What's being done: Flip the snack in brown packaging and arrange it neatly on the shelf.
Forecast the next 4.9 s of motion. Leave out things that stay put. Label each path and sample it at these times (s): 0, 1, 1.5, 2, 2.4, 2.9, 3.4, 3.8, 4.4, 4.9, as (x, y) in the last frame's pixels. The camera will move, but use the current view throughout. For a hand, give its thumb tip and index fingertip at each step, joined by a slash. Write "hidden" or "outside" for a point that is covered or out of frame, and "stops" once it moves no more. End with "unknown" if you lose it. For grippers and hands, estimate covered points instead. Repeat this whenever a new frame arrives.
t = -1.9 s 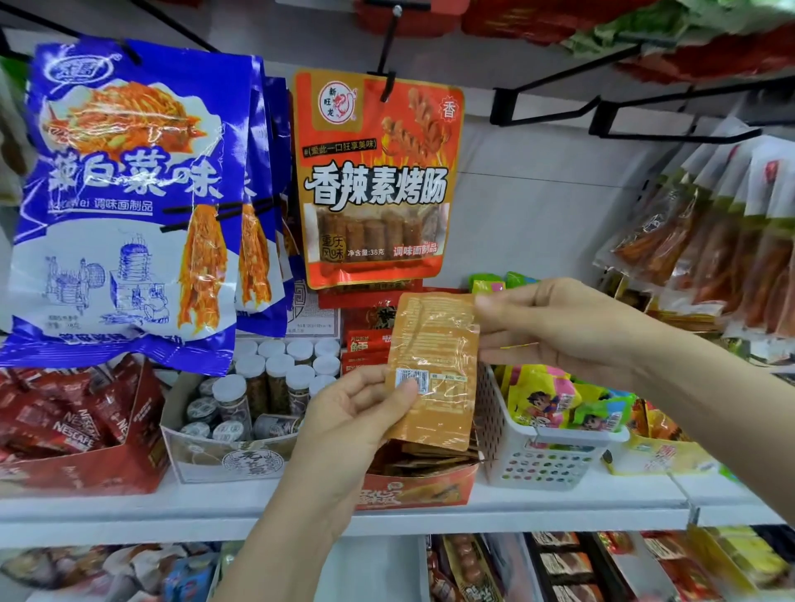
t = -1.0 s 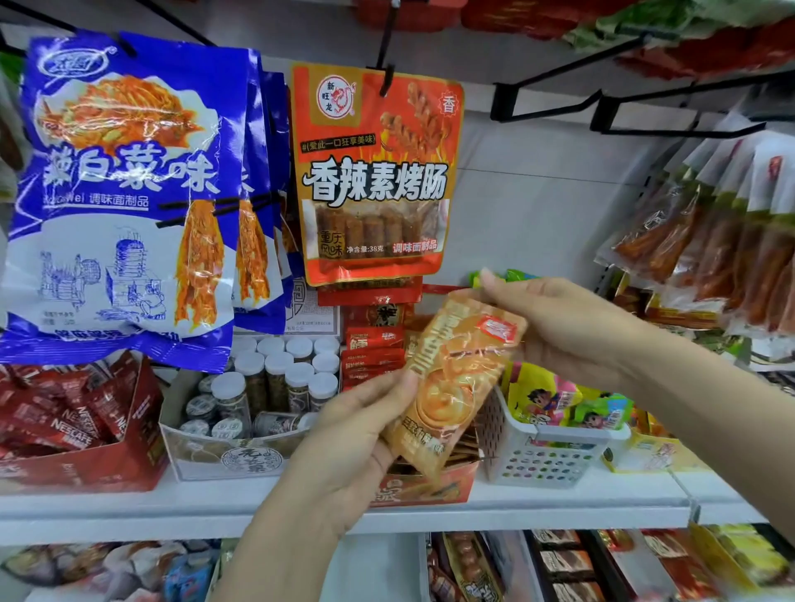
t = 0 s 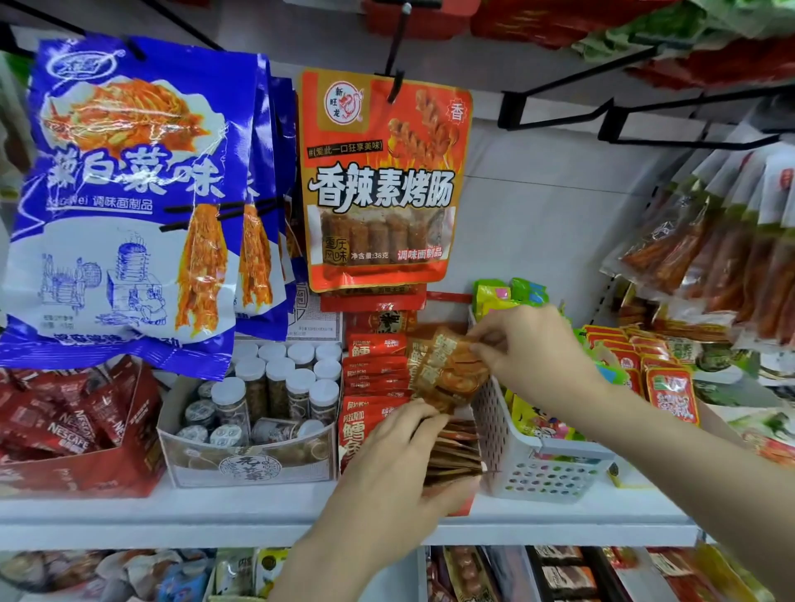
brown snack packet: hidden (433, 370) (452, 361) (436, 367) (476, 343) (367, 384) (354, 387) (357, 388) (421, 387) (444, 371)
left hand: (478, 472)/(447, 396) (472, 479)/(451, 417) (471, 484)/(451, 415) (476, 480)/(452, 411) (432, 404)/(408, 353) (362, 386)/(371, 382) (351, 388)/(358, 381) (355, 387)/(363, 380) (414, 392)/(424, 385) (433, 388)/(445, 379)
right hand: (473, 342)/(463, 332) (450, 354)/(450, 328) (466, 333)/(476, 328) (437, 338)/(433, 330) (483, 294)/(482, 293) (424, 351)/(422, 342) (423, 371)/(403, 375) (410, 354)/(393, 358) (440, 329)/(436, 322) (481, 285)/(451, 298)

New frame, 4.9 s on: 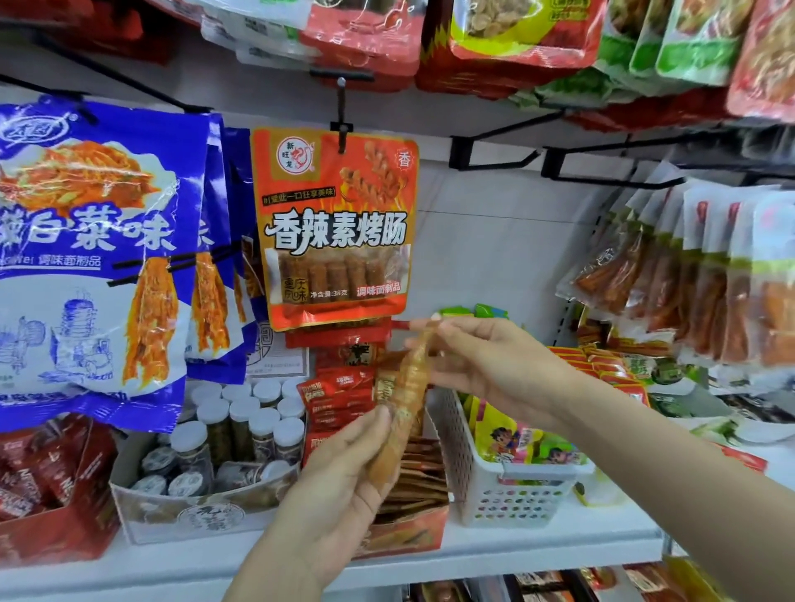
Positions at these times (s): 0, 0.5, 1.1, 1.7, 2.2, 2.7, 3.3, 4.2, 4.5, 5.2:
brown snack packet: (404, 403) (414, 404) (412, 407) (422, 372) (398, 401) hidden hidden hidden hidden hidden
brown snack packet: hidden hidden hidden hidden hidden (400, 394) (446, 373) (402, 372) (413, 411) (399, 395)
left hand: (393, 422)/(407, 411) (391, 408)/(388, 411) (388, 422)/(388, 410) (447, 478)/(426, 419) (433, 479)/(413, 411) (427, 476)/(414, 421) (429, 471)/(415, 424) (336, 375)/(397, 390) (401, 429)/(407, 406) (390, 396)/(428, 404)
right hand: (433, 319)/(407, 333) (430, 348)/(426, 342) (439, 311)/(414, 325) (437, 344)/(436, 337) (415, 434)/(407, 427) (408, 374)/(407, 347) (464, 332)/(453, 327) (441, 328)/(432, 329) (443, 320)/(420, 327) (436, 341)/(412, 332)

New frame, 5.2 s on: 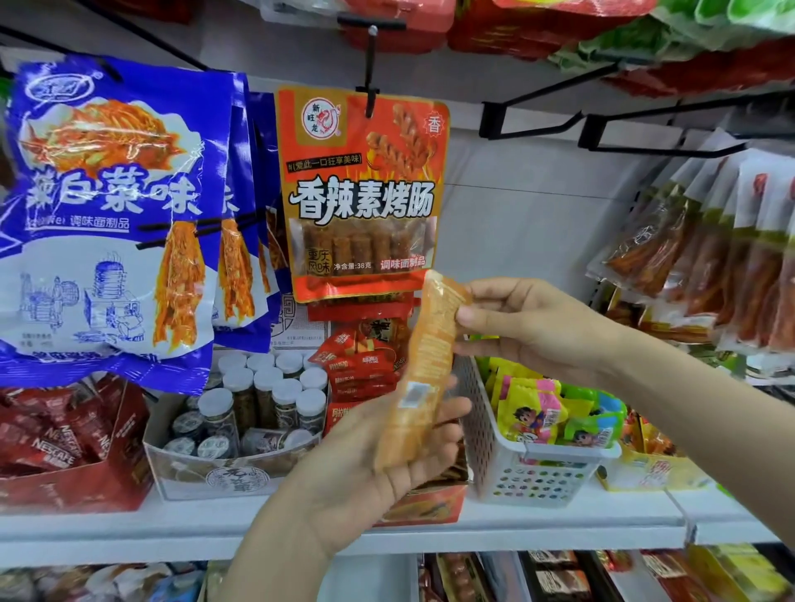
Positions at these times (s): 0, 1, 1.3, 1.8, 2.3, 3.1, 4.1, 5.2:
brown snack packet: (422, 370) (429, 388) hidden hidden hidden hidden hidden hidden
orange cardboard snack display box: (416, 503) (416, 503) (416, 503) (416, 503) (416, 503) (416, 503) (416, 503) (392, 475)
red snack packet: hidden hidden (386, 339) (366, 329) (360, 349) hidden hidden hidden
left hand: (414, 370)/(451, 380) (413, 467)/(412, 452) (413, 455)/(416, 438) (422, 479)/(413, 455) (421, 476)/(414, 457) (410, 424)/(412, 386) (383, 435)/(379, 332) (365, 454)/(357, 447)
right hand: (462, 316)/(437, 307) (444, 374)/(434, 369) (395, 337)/(395, 327) (390, 325)/(391, 324) (363, 335)/(366, 333) (435, 433)/(409, 334) (424, 441)/(420, 334) (473, 482)/(443, 466)

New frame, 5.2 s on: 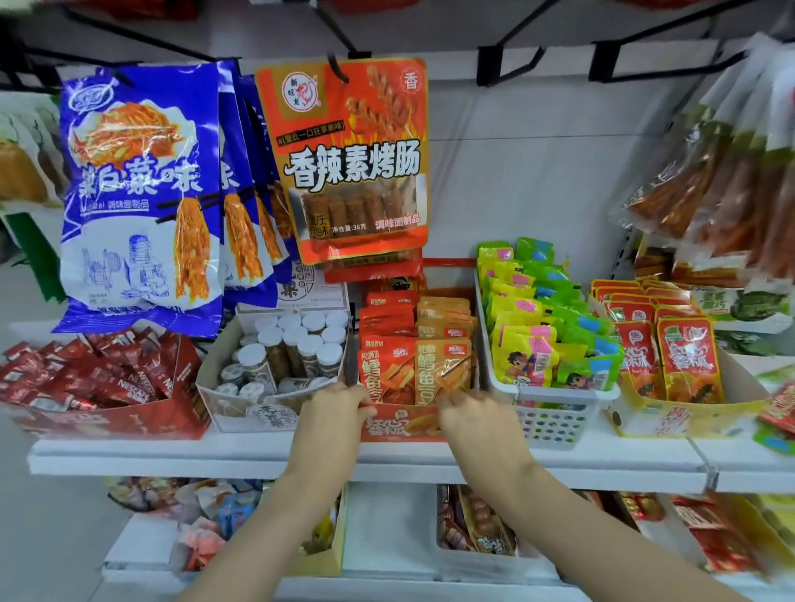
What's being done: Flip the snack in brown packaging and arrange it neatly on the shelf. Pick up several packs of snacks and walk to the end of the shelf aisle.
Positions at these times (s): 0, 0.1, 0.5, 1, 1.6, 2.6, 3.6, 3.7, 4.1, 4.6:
white plastic basket of green and yellow snacks: (547, 391) (547, 391) (540, 392) (516, 386) (484, 364) (484, 364) (484, 364) (484, 364) hidden hidden
red fish tofu packet: (781, 410) (781, 410) (781, 410) (781, 410) (781, 410) outside hidden hidden hidden hidden
green and blue snack packet: (776, 441) (776, 441) (776, 441) (776, 441) (776, 441) outside hidden hidden hidden hidden
left hand: (374, 397)/(369, 391) (378, 411)/(370, 381) (542, 406)/(500, 348) (512, 407)/(480, 348) (728, 490)/(703, 452) outside unknown
right hand: (470, 421)/(444, 408) (466, 455)/(445, 423) (567, 412)/(606, 368) (566, 403)/(585, 363) outside outside unknown

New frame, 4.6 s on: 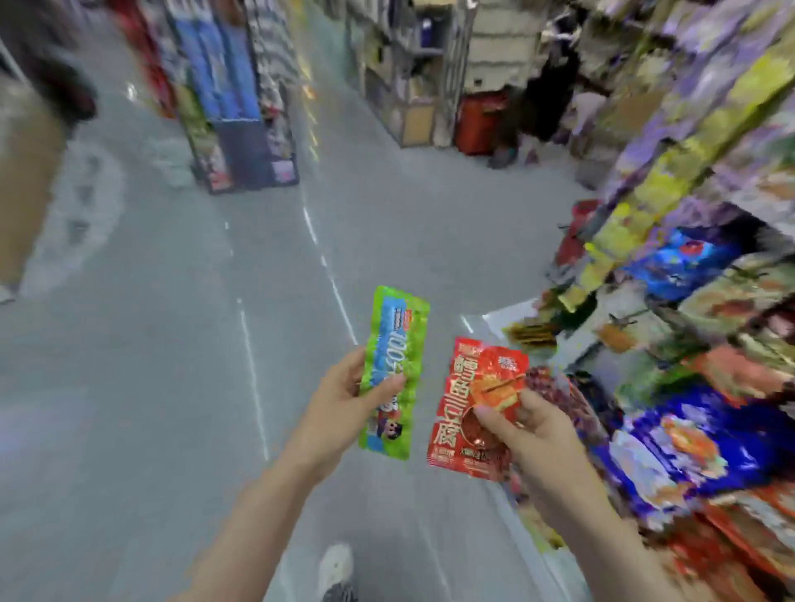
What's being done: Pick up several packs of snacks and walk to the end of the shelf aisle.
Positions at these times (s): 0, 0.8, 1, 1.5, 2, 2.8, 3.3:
red fish tofu packet: (477, 408) (164, 186) (111, 161) (71, 93) outside (44, 16) (89, 42)
green and blue snack packet: (394, 371) (89, 245) (48, 222) (16, 100) outside (43, 33) (97, 51)
left hand: (401, 383)/(406, 359) (98, 236)/(85, 225) (53, 214)/(39, 201) (11, 90)/(8, 83) outside (36, 21)/(41, 24) (93, 47)/(91, 45)
right hand: (475, 411)/(473, 398) (162, 186)/(160, 184) (108, 160)/(107, 162) (70, 97)/(74, 99) outside (45, 16)/(53, 28) (95, 46)/(102, 51)

